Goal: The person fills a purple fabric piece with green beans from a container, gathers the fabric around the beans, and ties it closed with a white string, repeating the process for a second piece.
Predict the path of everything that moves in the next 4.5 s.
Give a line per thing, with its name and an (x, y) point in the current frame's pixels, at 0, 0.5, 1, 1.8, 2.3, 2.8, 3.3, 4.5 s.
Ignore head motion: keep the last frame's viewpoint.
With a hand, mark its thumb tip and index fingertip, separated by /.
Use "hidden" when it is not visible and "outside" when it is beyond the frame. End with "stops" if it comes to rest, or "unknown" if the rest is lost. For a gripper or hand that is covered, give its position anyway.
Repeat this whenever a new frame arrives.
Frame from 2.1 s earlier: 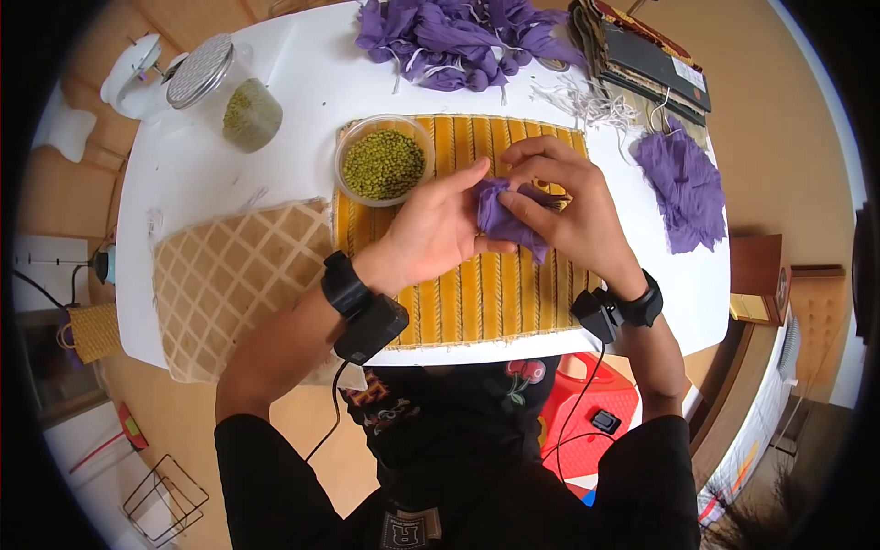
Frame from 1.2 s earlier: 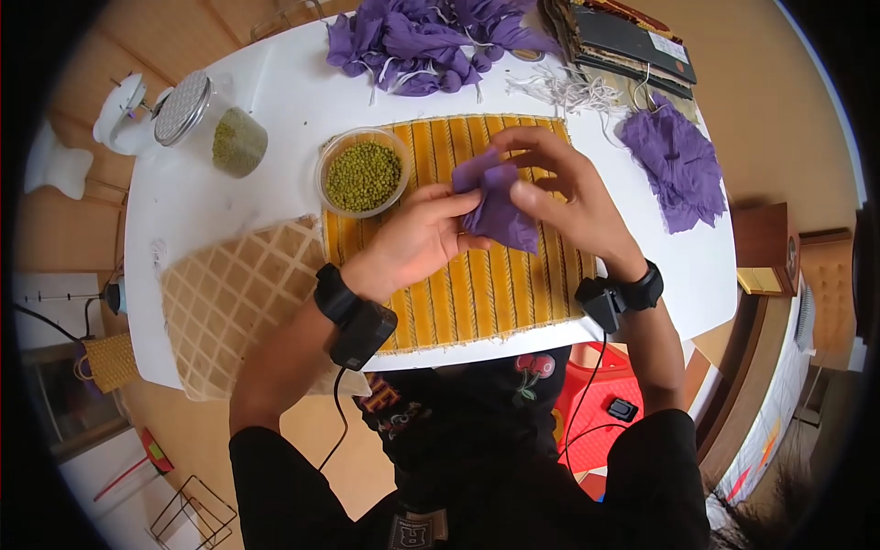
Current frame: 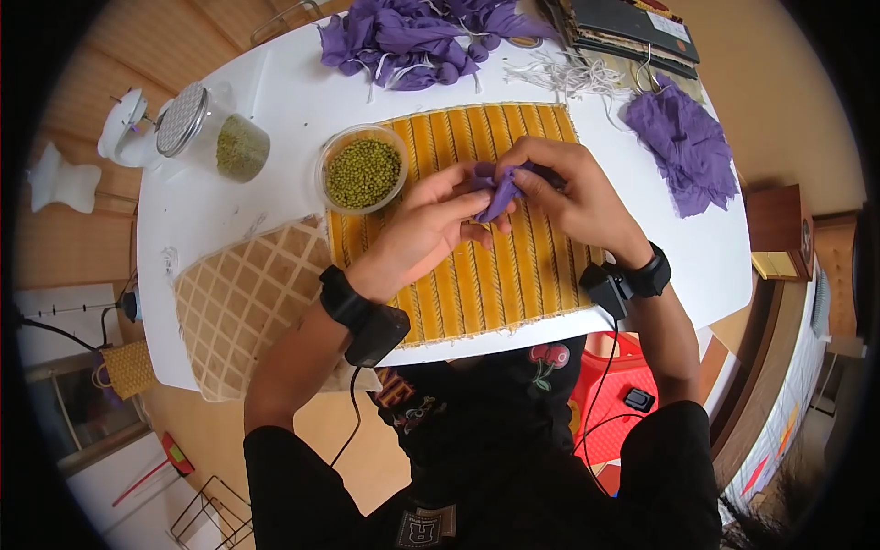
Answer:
purple fabric pouch: (500, 190) (492, 206) (493, 201) (494, 211) (494, 212) (498, 200) (503, 190) (495, 219)
left hand: (481, 194)/(499, 174) (508, 221)/(509, 214) (499, 230)/(511, 217) (512, 238)/(513, 222) (503, 227)/(506, 238) (505, 220)/(509, 238) (491, 192)/(503, 225) (494, 207)/(509, 230)
right hand: (516, 179)/(505, 175) (512, 198)/(496, 191) (500, 216)/(494, 185) (510, 213)/(499, 195) (501, 208)/(495, 192) (498, 193)/(496, 185) (501, 189)/(498, 172) (502, 199)/(501, 191)

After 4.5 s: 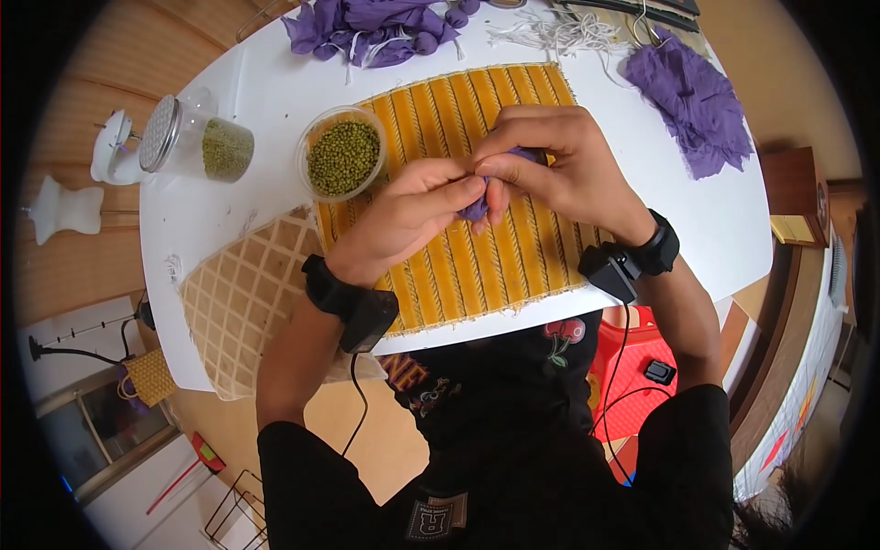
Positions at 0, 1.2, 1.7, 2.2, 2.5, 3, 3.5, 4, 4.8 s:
left hand: (477, 179)/(498, 204) (475, 177)/(495, 193) (464, 164)/(500, 177) (466, 164)/(496, 182) (470, 180)/(493, 191) (464, 167)/(496, 176) (461, 172)/(497, 177) (462, 161)/(496, 174) (466, 154)/(499, 181)

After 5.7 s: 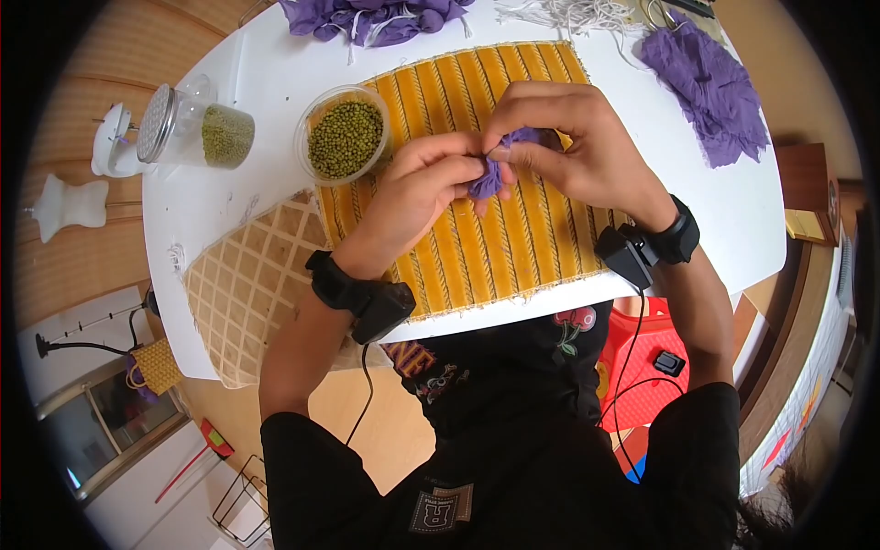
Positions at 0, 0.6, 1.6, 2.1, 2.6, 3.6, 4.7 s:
purple fabric pouch: (491, 168) (491, 165) (511, 134) (471, 210) (477, 272) (465, 144) (474, 146)
left hand: (471, 158)/(503, 164) (488, 161)/(508, 176) (493, 158)/(502, 176) (467, 160)/(486, 205) (474, 265)/(503, 262) (474, 171)/(477, 156) (478, 160)/(490, 173)
right hand: (504, 154)/(500, 143) (504, 142)/(500, 140) (495, 154)/(496, 135) (510, 177)/(511, 173) (534, 260)/(493, 240) (635, 27)/(641, 26) (511, 182)/(524, 167)

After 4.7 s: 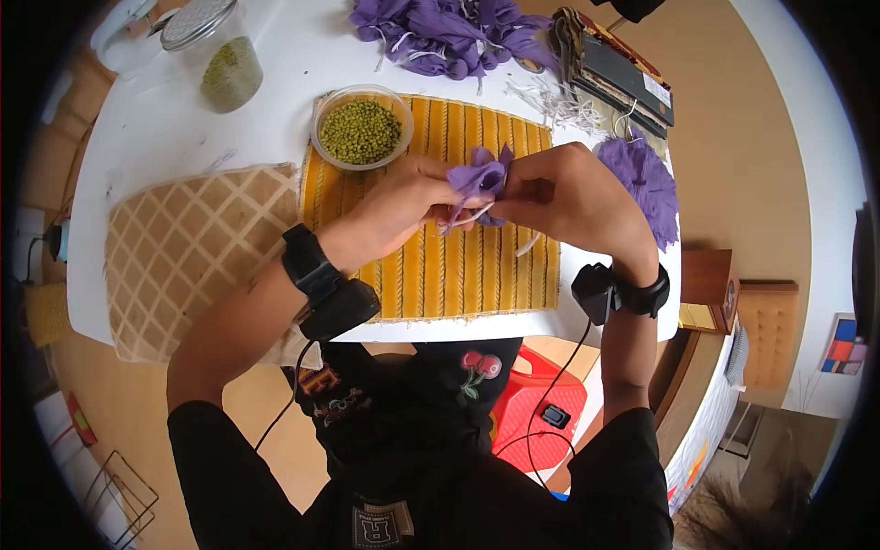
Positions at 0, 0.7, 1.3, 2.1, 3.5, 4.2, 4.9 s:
purple fabric pouch: (480, 181) (491, 200) (481, 201) (474, 195) (474, 161) (490, 192) (485, 172)
white string: (484, 210) (484, 240) (476, 222) (498, 196) (477, 198) (494, 211) (491, 184)
left hand: (481, 193)/(482, 206) (487, 223)/(492, 226) (481, 202)/(484, 217) (467, 180)/(483, 195) (470, 187)/(467, 190) (481, 217)/(478, 218) (487, 188)/(486, 184)
right hand: (506, 216)/(516, 209) (499, 222)/(516, 214) (501, 216)/(506, 210) (502, 187)/(498, 189) (492, 216)/(493, 210) (515, 184)/(514, 172) (477, 205)/(474, 218)

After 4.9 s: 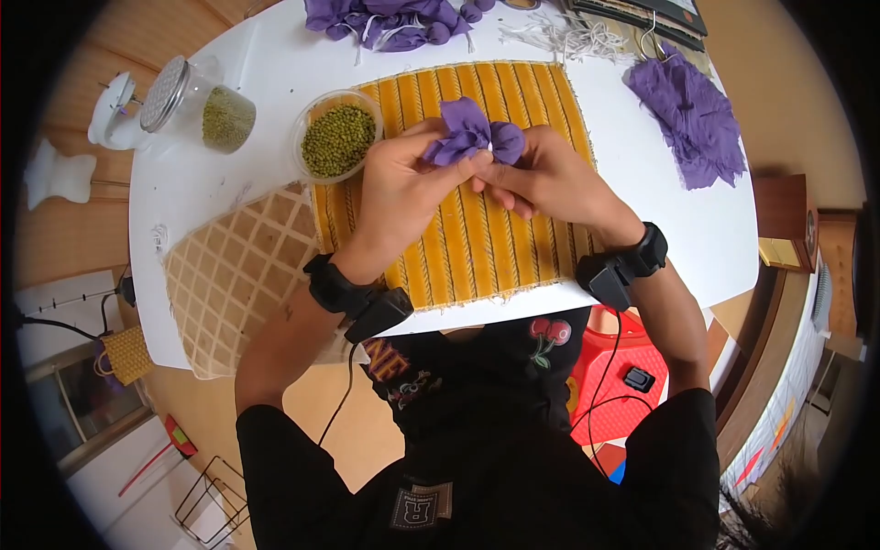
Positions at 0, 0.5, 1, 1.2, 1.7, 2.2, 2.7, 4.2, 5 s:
purple fabric pouch: (476, 137) (479, 160) (496, 137) (490, 145) (502, 153) (494, 146) (509, 163) (502, 166) (502, 167)
white string: (490, 148) (487, 154) (485, 158) (480, 165) (486, 165) stops
left hand: (481, 155)/(483, 151) (485, 174)/(478, 166) (488, 167)/(482, 162) (486, 170)/(482, 163) (487, 174)/(484, 167) (484, 177)/(484, 170) (486, 182)/(486, 174) (481, 171)/(485, 163) (478, 174)/(483, 167)
right hand: (480, 176)/(484, 189) (487, 174)/(484, 137) (499, 127)/(498, 138) (493, 139)/(490, 140) (495, 144)/(492, 147) (524, 107)/(513, 106) (498, 159)/(498, 147) (489, 152)/(486, 151) (489, 155)/(486, 154)

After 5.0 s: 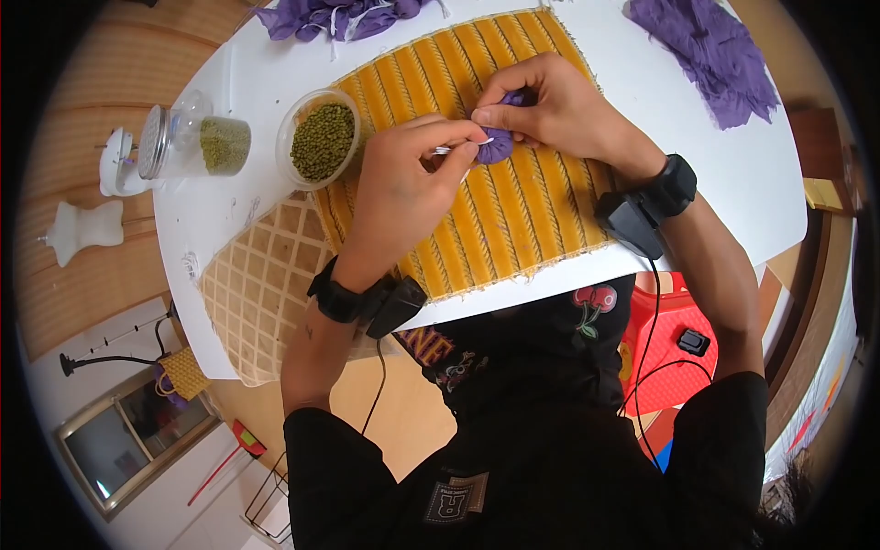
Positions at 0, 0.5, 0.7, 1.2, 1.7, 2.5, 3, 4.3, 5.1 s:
purple fabric pouch: (498, 133) (494, 125) (498, 126) (480, 110) (475, 108) (467, 109) (475, 135) (470, 147) (468, 155)
white string: (481, 142) (477, 135) (483, 137) (476, 132) (461, 132) (464, 104) (457, 109) (461, 122) (442, 123)
left hand: (472, 146)/(477, 137) (473, 148)/(474, 133) (477, 150)/(470, 127) (473, 142)/(460, 124) (469, 138)/(454, 112) (439, 123)/(440, 99) (437, 118)/(439, 102) (449, 128)/(448, 117) (423, 107)/(418, 88)
right hand: (479, 123)/(478, 122) (474, 105)/(476, 112) (478, 104)/(479, 108) (496, 73)/(491, 53) (484, 138)/(484, 129) (487, 104)/(471, 105) (476, 112)/(471, 113) (471, 119)/(469, 128) (462, 147)/(457, 150)

